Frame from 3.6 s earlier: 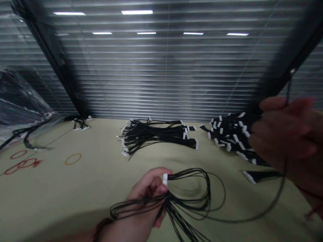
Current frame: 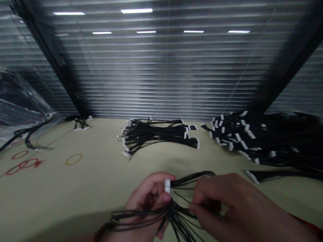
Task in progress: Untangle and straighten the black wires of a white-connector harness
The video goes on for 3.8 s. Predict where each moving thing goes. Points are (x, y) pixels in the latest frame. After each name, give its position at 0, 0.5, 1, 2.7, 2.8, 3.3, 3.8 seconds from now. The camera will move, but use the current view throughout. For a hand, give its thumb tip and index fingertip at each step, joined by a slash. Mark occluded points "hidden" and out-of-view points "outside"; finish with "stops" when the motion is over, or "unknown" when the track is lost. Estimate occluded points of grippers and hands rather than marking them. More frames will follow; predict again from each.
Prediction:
black wire harness with white connectors: (172, 206) (177, 214) (172, 200) (173, 199) (172, 202) (172, 206) (175, 209)
left hand: (168, 190)/(174, 180) (176, 200)/(180, 191) (169, 183)/(171, 177) (169, 185)/(172, 178) (169, 185)/(172, 177) (170, 189)/(175, 179) (172, 195)/(177, 185)
right hand: (202, 205)/(202, 221) (194, 198)/(194, 213) (191, 218)/(188, 230) (253, 137)/(236, 161) (221, 172)/(221, 185) (198, 193)/(197, 206) (194, 196)/(193, 209)

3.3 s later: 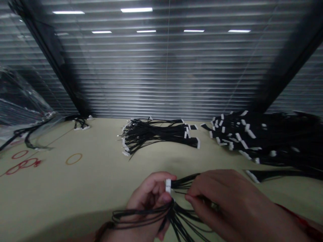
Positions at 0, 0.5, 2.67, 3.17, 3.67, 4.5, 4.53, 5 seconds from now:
black wire harness with white connectors: (173, 206) (175, 209) (172, 199) (171, 197) (172, 198) (171, 201) (172, 203) (177, 212)
left hand: (171, 189)/(175, 179) (172, 194)/(178, 184) (168, 183)/(170, 175) (169, 181)/(170, 174) (168, 181)/(170, 174) (168, 187)/(172, 179) (168, 188)/(172, 180) (175, 196)/(178, 187)
right hand: (198, 193)/(198, 206) (195, 196)/(194, 209) (191, 216)/(185, 227) (222, 209)/(220, 233) unknown

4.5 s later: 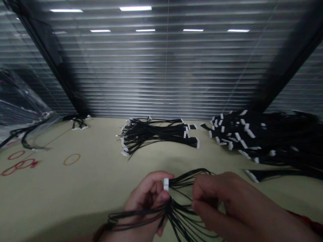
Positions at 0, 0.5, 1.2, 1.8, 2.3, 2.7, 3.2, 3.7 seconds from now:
black wire harness with white connectors: (171, 204) (176, 214) (170, 198) (170, 198) (168, 193) (168, 193) (170, 204) (172, 208)
left hand: (167, 189)/(171, 180) (174, 197)/(178, 188) (166, 181)/(167, 175) (170, 181)/(171, 173) (169, 179)/(167, 172) (169, 179)/(166, 173) (166, 188)/(170, 177) (169, 191)/(174, 181)
right hand: (199, 202)/(203, 215) (191, 196)/(191, 206) (188, 214)/(183, 229) (194, 210)/(190, 221) (234, 179)/(221, 194) unknown

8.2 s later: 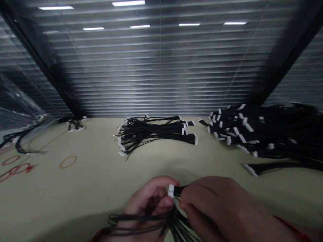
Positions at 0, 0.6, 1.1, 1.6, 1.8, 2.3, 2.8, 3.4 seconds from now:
black wire harness with white connectors: (174, 212) (174, 218) (175, 212) (170, 200) (168, 204) (168, 206) (168, 211) (170, 219)
left hand: (170, 194)/(175, 185) (169, 200)/(177, 189) (171, 192)/(175, 185) (163, 181)/(166, 173) (163, 185)/(166, 176) (164, 182)/(165, 173) (166, 191)/(166, 178) (168, 203)/(173, 187)
right hand: (192, 206)/(188, 220) (192, 207)/(188, 225) (192, 195)/(187, 203) unknown

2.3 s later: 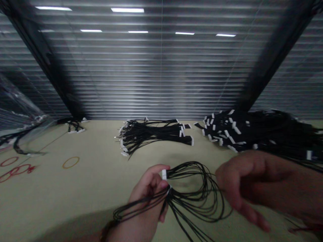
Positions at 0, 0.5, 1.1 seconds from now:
black wire harness with white connectors: (171, 194) (172, 196) (173, 204)
left hand: (167, 176)/(166, 169) (168, 183)/(168, 173) (171, 190)/(175, 178)
right hand: (222, 192)/(224, 209) (267, 141)/(238, 152) (200, 193)/(194, 205)

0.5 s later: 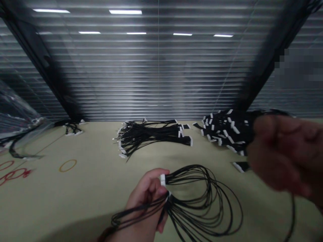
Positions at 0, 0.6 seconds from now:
black wire harness with white connectors: (170, 200) (172, 208)
left hand: (166, 186)/(166, 175) (169, 193)/(173, 181)
right hand: (265, 142)/(236, 153) (198, 196)/(193, 209)

